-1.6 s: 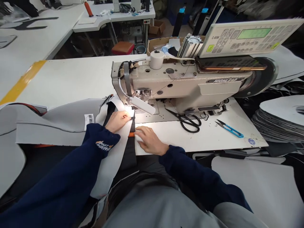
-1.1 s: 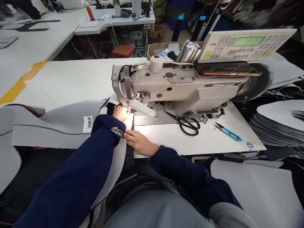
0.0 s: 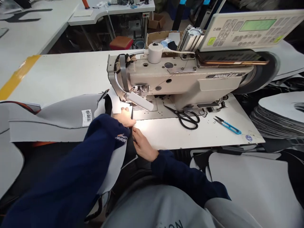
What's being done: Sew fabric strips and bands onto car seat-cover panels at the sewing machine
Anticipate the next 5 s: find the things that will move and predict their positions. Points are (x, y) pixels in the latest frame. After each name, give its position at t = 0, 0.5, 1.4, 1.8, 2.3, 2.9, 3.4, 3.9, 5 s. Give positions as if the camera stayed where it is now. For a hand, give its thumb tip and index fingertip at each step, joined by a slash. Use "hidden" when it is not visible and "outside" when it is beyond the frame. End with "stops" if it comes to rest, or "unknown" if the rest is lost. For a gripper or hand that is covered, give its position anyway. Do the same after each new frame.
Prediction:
gray and black car seat-cover panel: (59, 138) (59, 137) (60, 142) (59, 140) (64, 135) (64, 132) (68, 125) (72, 111) (70, 110)
left hand: (132, 118)/(126, 112) (131, 119)/(127, 114) (128, 138)/(129, 127) (131, 135)/(131, 126) (128, 130)/(131, 121) (125, 131)/(132, 124) (126, 131)/(132, 130) (126, 121)/(132, 121) (126, 122)/(132, 119)
right hand: (129, 140)/(125, 137) (115, 148)/(114, 148) (125, 163)/(125, 163) (126, 159)/(127, 162) (128, 143)/(131, 148) (127, 130)/(124, 129) (128, 146)/(127, 136) (124, 133)/(125, 127) (159, 98)/(158, 97)

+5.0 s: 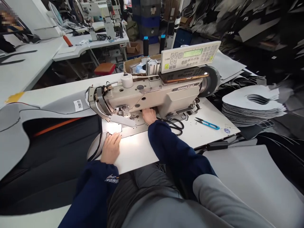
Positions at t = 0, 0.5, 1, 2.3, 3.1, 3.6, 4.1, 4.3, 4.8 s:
gray and black car seat-cover panel: (57, 142) (60, 140) (59, 145) (53, 140) (52, 141) (49, 141) (40, 146) (39, 150) (31, 156)
short black elastic band: hidden hidden (127, 148) (119, 128) (119, 125) (118, 128) (118, 128) (118, 128) (112, 127)
left hand: (117, 142)/(123, 137) (122, 143)/(127, 139) (129, 140)/(129, 141) (115, 126)/(116, 127) (115, 125)/(115, 120) (116, 119)/(111, 110) (105, 114)/(97, 110) (95, 114)/(96, 115) (99, 123)/(96, 128)
right hand: (145, 112)/(144, 111) (141, 129)/(140, 129) (134, 148)/(135, 150) (111, 150)/(111, 139) (114, 148)/(113, 140) (113, 147)/(113, 138) (114, 147)/(114, 140) (114, 147)/(114, 141) (117, 145)/(116, 145)

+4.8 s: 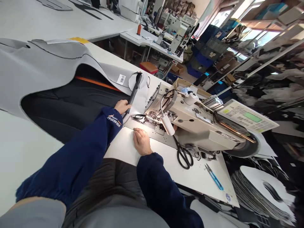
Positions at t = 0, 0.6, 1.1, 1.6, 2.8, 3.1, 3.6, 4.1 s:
gray and black car seat-cover panel: (81, 94) (13, 100) (25, 130) (48, 129) (94, 131) (91, 131) stops
left hand: (131, 106)/(126, 108) (78, 158)/(73, 157) (102, 109)/(102, 103) (95, 155)/(98, 154) (134, 127)/(133, 122) (136, 125)/(133, 124) (132, 125)/(134, 123) (135, 124)/(130, 122)
right hand: (134, 134)/(132, 133) (133, 141)/(128, 137) (113, 128)/(114, 124) (118, 135)/(118, 130) (133, 138)/(131, 133) (123, 138)/(120, 136) (123, 142)/(119, 138) (123, 141)/(120, 133)

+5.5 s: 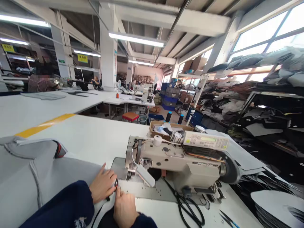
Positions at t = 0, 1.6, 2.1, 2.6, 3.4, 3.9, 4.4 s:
gray and black car seat-cover panel: (52, 177) hidden hidden (64, 205) (67, 201) (65, 210) (91, 160)

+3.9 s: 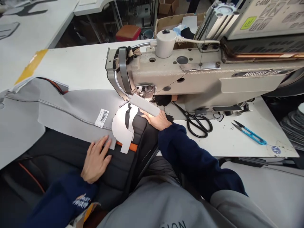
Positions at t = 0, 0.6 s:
gray and black car seat-cover panel: (78, 139) (78, 100)
left hand: (110, 151)/(114, 137) (123, 120)/(125, 111)
right hand: (143, 115)/(142, 110) (133, 126)/(138, 119)

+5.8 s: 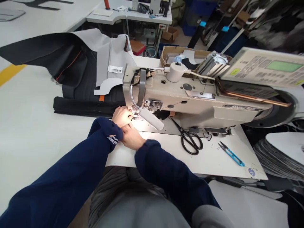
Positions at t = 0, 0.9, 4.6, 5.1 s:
gray and black car seat-cover panel: (88, 73) (77, 73) hidden hidden
right hand: (118, 134)/(115, 131) (146, 140)/(140, 138) unknown

